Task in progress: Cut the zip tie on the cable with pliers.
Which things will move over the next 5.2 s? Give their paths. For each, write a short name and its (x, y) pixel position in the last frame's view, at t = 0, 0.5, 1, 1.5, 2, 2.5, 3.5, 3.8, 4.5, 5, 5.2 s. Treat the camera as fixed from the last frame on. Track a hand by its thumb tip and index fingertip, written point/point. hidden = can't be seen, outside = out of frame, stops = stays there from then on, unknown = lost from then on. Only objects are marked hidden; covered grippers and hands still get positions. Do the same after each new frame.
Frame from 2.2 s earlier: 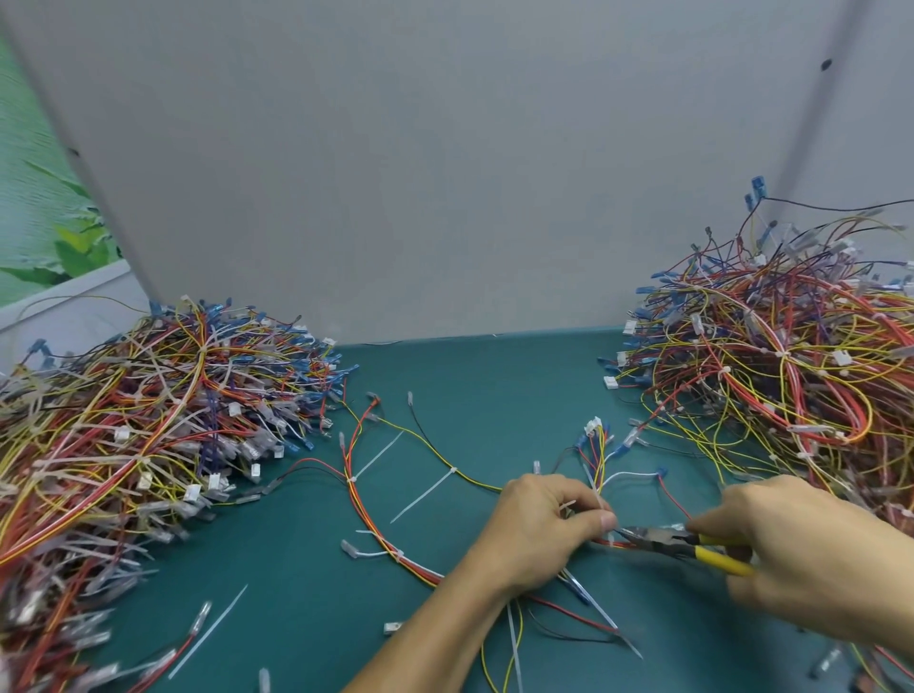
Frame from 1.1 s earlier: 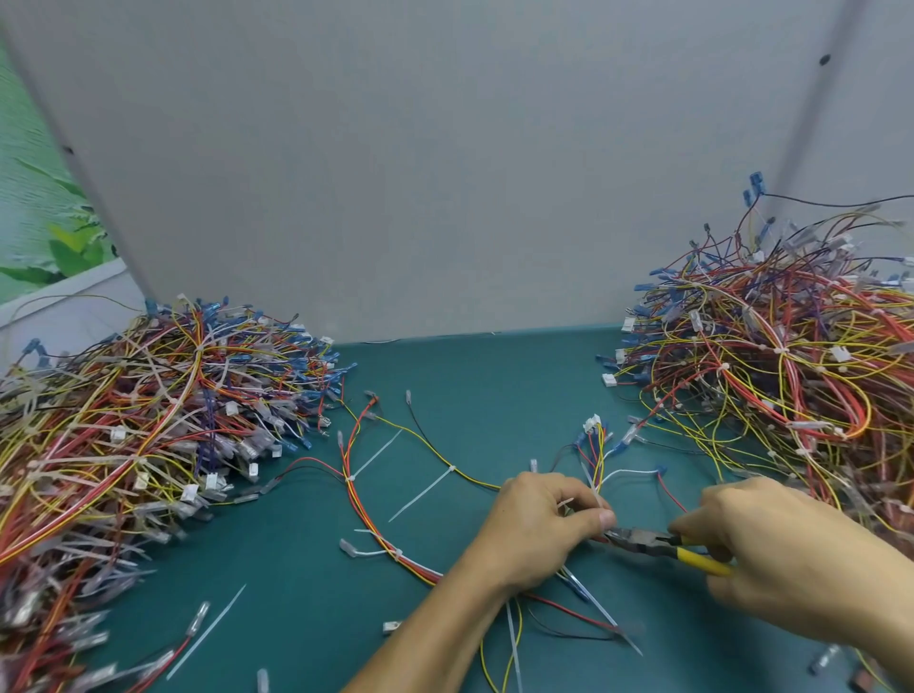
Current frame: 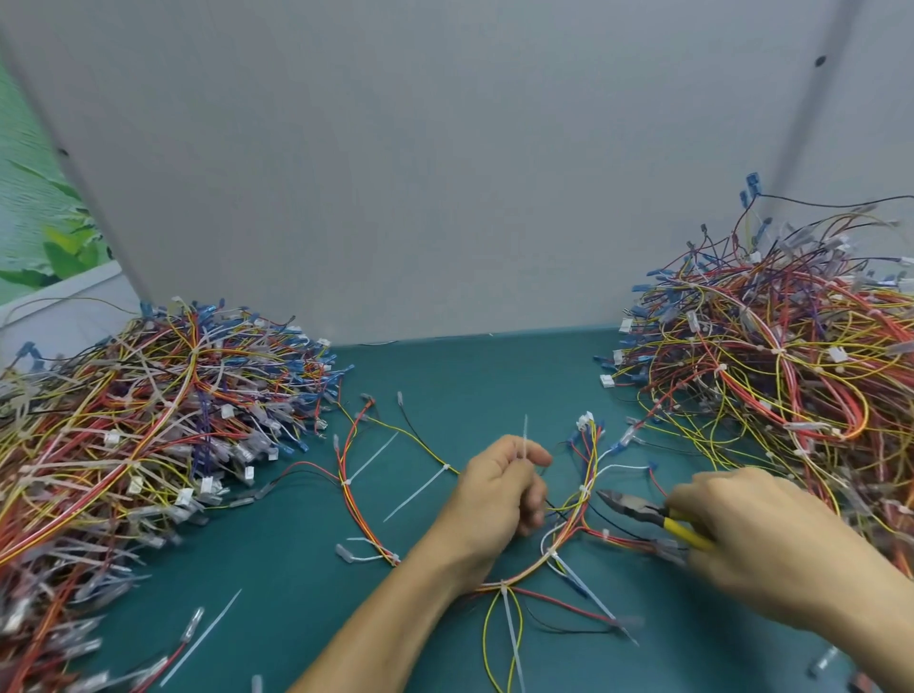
yellow-handled pliers: (664, 520) (656, 518) (635, 543) (610, 551) (606, 556) (607, 559) (599, 535) (579, 568) (578, 586) (568, 577) (566, 577)
multicolored cable bundle: (478, 587) (410, 573) (406, 567) (496, 576) (494, 580) (492, 581) (499, 577) (474, 583) (478, 580) (468, 580) (467, 581)
bunch of white zip tie tails: (526, 436) (568, 535) (534, 509) (517, 488) (519, 494) (522, 491) (478, 532) (487, 566) (483, 526) stops
left hand: (523, 471)/(546, 471) (564, 553)/(573, 525) (546, 514)/(551, 511) (537, 503)/(531, 516) (540, 514)/(537, 523) (534, 494)/(539, 527) (504, 559)/(515, 556) (513, 623)/(509, 568) (498, 544)/(487, 554) (496, 534)/(486, 558) (499, 536)/(490, 557)
right hand: (664, 532)/(700, 532) (659, 526)/(693, 528) (658, 552)/(670, 544) (626, 559)/(628, 544) (618, 551)/(615, 535) (629, 555)/(621, 545) (612, 534)/(619, 520) (602, 593)/(597, 566) (593, 589)/(596, 579) (577, 564)/(564, 534) (576, 561)/(560, 538)

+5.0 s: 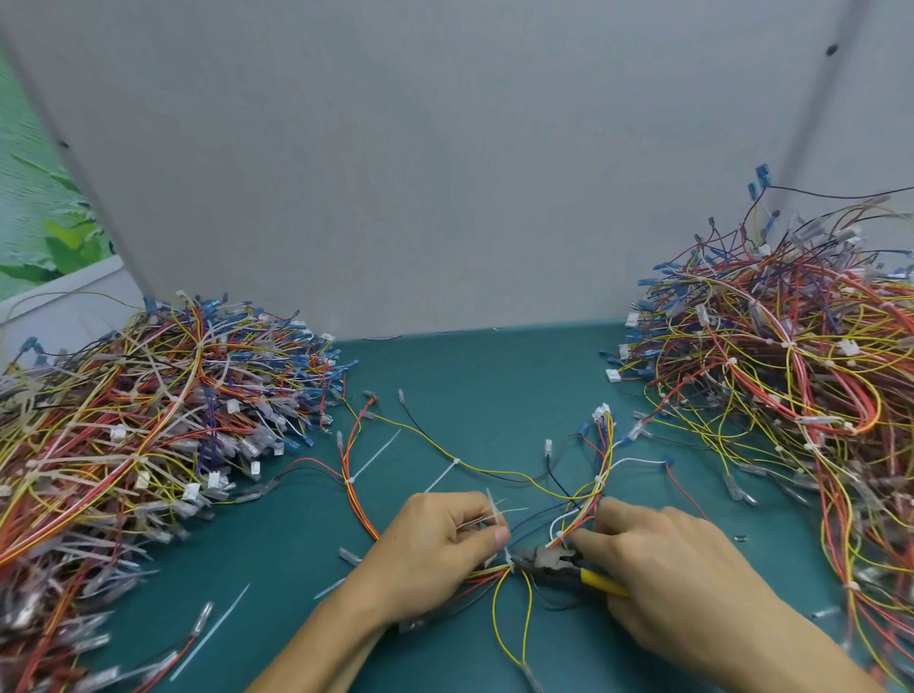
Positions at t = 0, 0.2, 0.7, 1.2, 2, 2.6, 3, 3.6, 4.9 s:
yellow-handled pliers: (578, 572) (576, 572) (573, 572) (575, 574) (659, 557) (546, 571) (551, 580) (541, 580) (537, 579)
multicolored cable bundle: (478, 574) (478, 575) (476, 578) (474, 580) (518, 557) (494, 579) (511, 589) (513, 588) (505, 584)
bunch of white zip tie tails: (490, 517) (492, 518) (492, 520) (486, 507) (447, 490) (479, 515) (470, 506) (469, 507) (441, 468)
left hand: (505, 528)/(496, 552) (509, 530)/(500, 551) (509, 529)/(501, 551) (503, 519)/(494, 545) (445, 536)/(456, 512) (482, 540)/(463, 559) (481, 531)/(470, 543) (482, 536)/(473, 546) (456, 489)/(444, 505)
right hand: (588, 558)/(573, 528) (587, 555)/(570, 532) (592, 570)/(576, 560) (605, 560)/(582, 553) (690, 559)/(703, 566) (567, 546)/(548, 529) (571, 558)/(552, 539) (559, 561)/(548, 544) (560, 563)/(550, 554)

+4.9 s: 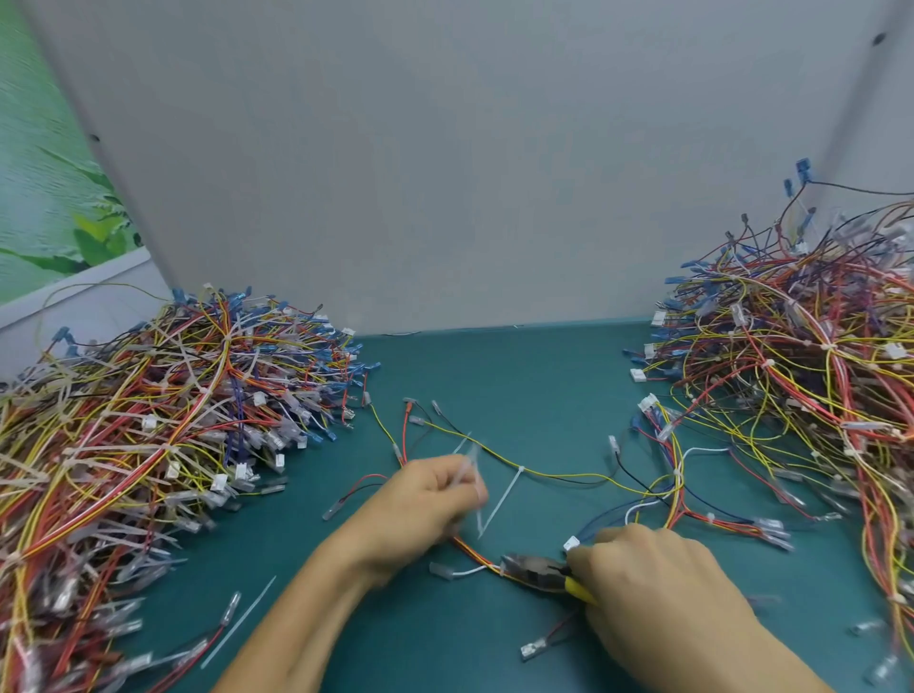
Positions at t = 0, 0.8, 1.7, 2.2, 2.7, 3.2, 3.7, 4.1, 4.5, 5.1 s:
yellow-handled pliers: (564, 580) (547, 544) (500, 557) (494, 561) (492, 564) (493, 567) (520, 470) (521, 455) (519, 464) (577, 506)
multicolored cable bundle: (531, 584) (536, 585) (509, 612) (498, 610) (499, 614) (502, 618) (571, 645) (566, 642) (555, 653) (556, 654)
bunch of white zip tie tails: (467, 466) (445, 481) (439, 465) (438, 467) (438, 469) (439, 465) (429, 420) (468, 458) (495, 489) (478, 467)
left hand: (482, 487)/(470, 503) (438, 464)/(444, 470) (462, 491)/(452, 499) (463, 494)/(450, 502) (462, 498)/(451, 508) (459, 491)/(444, 502) (433, 438)/(435, 467) (473, 487)/(483, 469) (511, 490)/(516, 494) (500, 480)/(494, 493)
right hand: (589, 565)/(577, 555) (563, 566)/(547, 525) (521, 575)/(553, 568) (512, 574)/(529, 567) (514, 561)/(514, 556) (526, 560)/(516, 552) (558, 468)/(541, 453) (527, 478)/(523, 465) (504, 496)/(508, 487) (603, 505)/(587, 498)

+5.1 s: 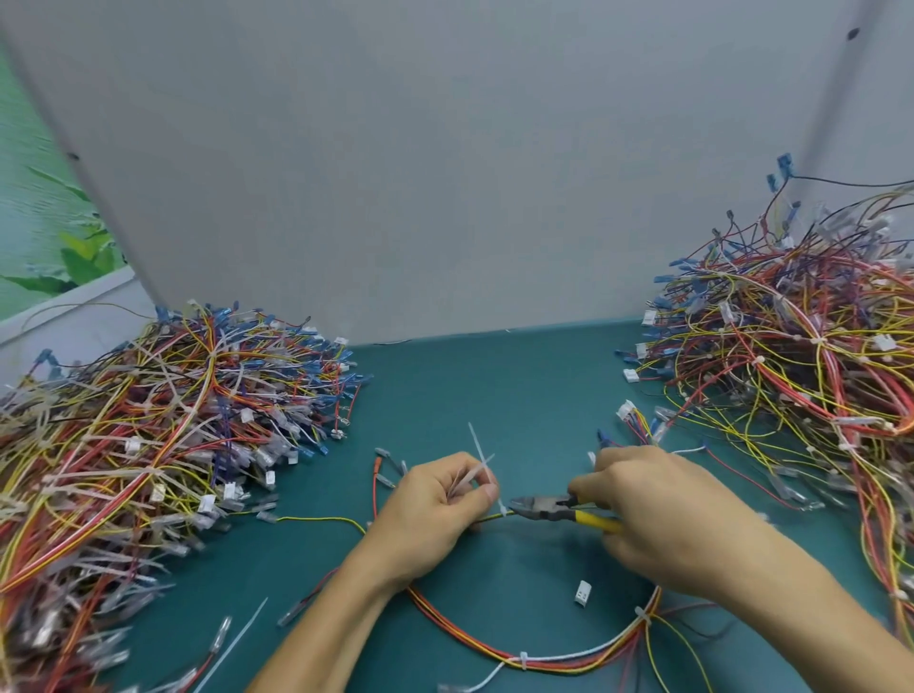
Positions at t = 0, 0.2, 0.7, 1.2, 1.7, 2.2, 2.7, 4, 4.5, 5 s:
yellow-handled pliers: (574, 512) (569, 513) (561, 518) (562, 519) (559, 523) (602, 464) (633, 492) (628, 358) (613, 364) (658, 359)
multicolored cable bundle: (557, 664) (558, 665) (558, 664) (559, 663) (559, 663) (563, 665) (565, 657) (531, 483) (519, 493) (526, 456)
bunch of white zip tie tails: (473, 476) (474, 476) (476, 475) (479, 475) (480, 473) (490, 466) (538, 539) (391, 427) (404, 436) (389, 430)
left hand: (495, 488)/(489, 502) (496, 487)/(487, 506) (498, 491)/(489, 508) (501, 494)/(491, 510) (499, 493)/(491, 510) (482, 475)/(454, 501) (515, 552)/(533, 565) (444, 427)/(439, 433) (443, 438)/(449, 431) (434, 425)/(436, 442)
right hand: (600, 510)/(583, 503) (596, 511)/(580, 502) (588, 504)/(572, 500) (589, 505)/(573, 503) (579, 510)/(575, 511) (605, 465)/(624, 464) (648, 509)/(659, 496) (590, 378)/(586, 363) (575, 397)/(574, 368) (609, 366)/(623, 346)

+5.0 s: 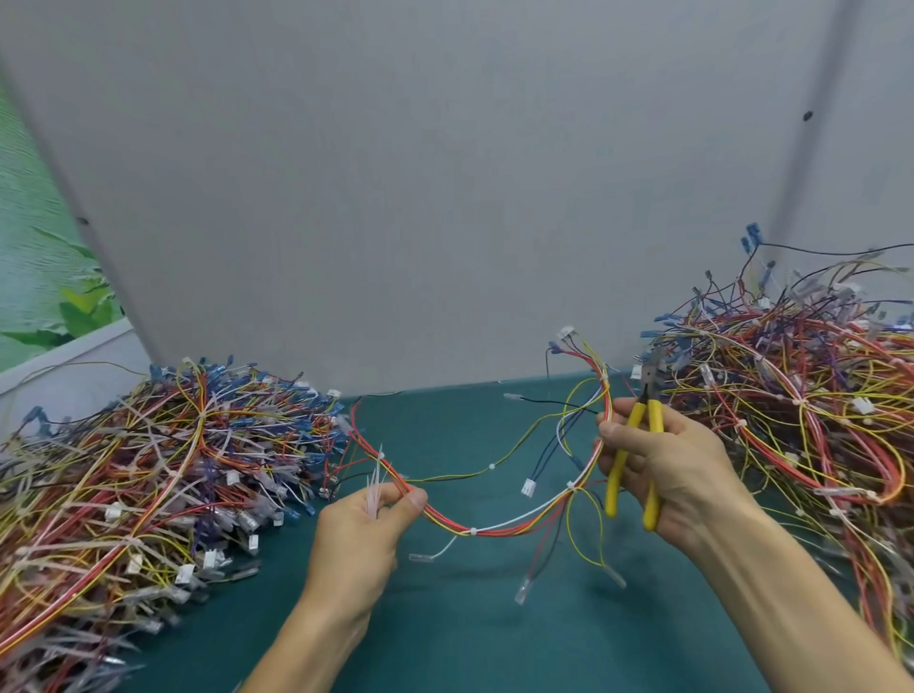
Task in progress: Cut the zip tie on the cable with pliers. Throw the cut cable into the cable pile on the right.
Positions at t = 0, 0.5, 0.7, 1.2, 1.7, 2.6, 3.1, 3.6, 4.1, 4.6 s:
yellow-handled pliers: (643, 421) (665, 394) (674, 378) (865, 84) (789, 83) (535, 438) (520, 517) (519, 517) stops
multicolored cable bundle: (511, 526) (532, 508) (549, 504) (656, 427) (719, 110) (787, 390) hidden hidden hidden hidden
bunch of white zip tie tails: (374, 494) (378, 497) (406, 507) (459, 519) (451, 518) (512, 595) outside hidden hidden hidden
multicolored cable bundle: hidden hidden hidden hidden hidden hidden hidden hidden (24, 634) (196, 378)
left hand: (421, 488)/(422, 507) (429, 503)/(417, 521) (442, 511)/(450, 539) (472, 522)/(473, 576) (460, 519)/(460, 564) (507, 581)/(511, 609) outside (477, 643)/(469, 592) (190, 391)/(174, 392) (225, 370)/(212, 383)
right hand: (595, 427)/(607, 408) (616, 403)/(627, 380) (627, 382)/(639, 359) (772, 106)/(795, 57) (863, 60)/(846, 42) (556, 441)/(535, 416) (536, 511)/(522, 499) (527, 515)/(519, 502) (515, 521)/(509, 511) (530, 554)/(522, 532)

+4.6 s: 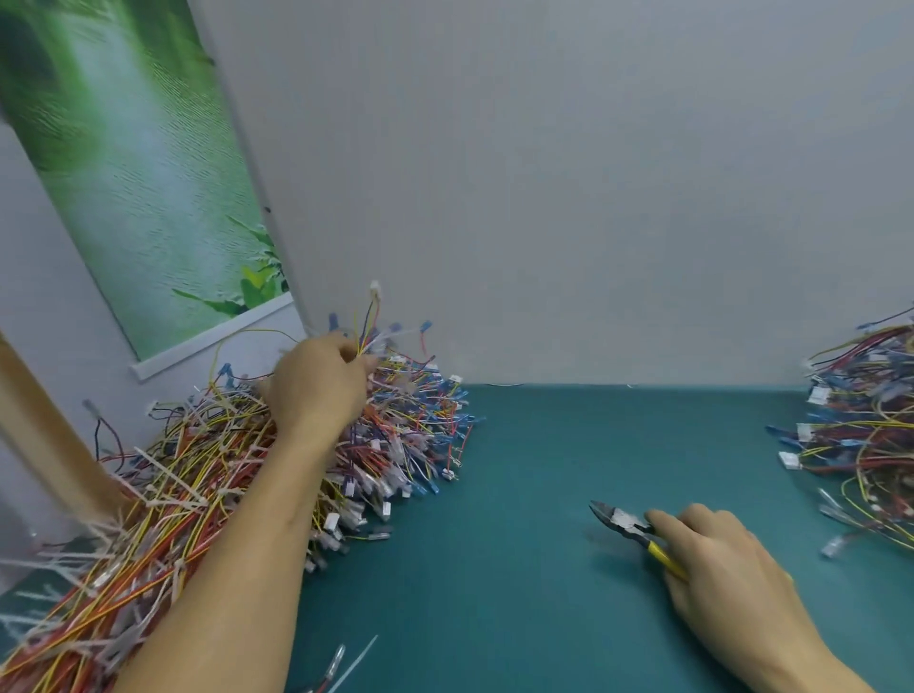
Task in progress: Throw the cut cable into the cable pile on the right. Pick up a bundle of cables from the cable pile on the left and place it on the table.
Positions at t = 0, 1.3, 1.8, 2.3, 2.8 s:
yellow-handled pliers: (653, 544) (757, 447) (767, 484) (761, 473) (705, 504)
multicolored cable bundle: (351, 351) (501, 445) (520, 477) (551, 493) (531, 496)
left hand: (376, 347)/(363, 358) (686, 399)/(686, 409) (711, 515)/(721, 483) (487, 476)/(494, 466) (477, 437)/(482, 442)
right hand: (668, 583)/(661, 557) (716, 412)/(689, 432) (719, 448)/(724, 461) (720, 451)/(713, 455) (662, 493)/(659, 499)

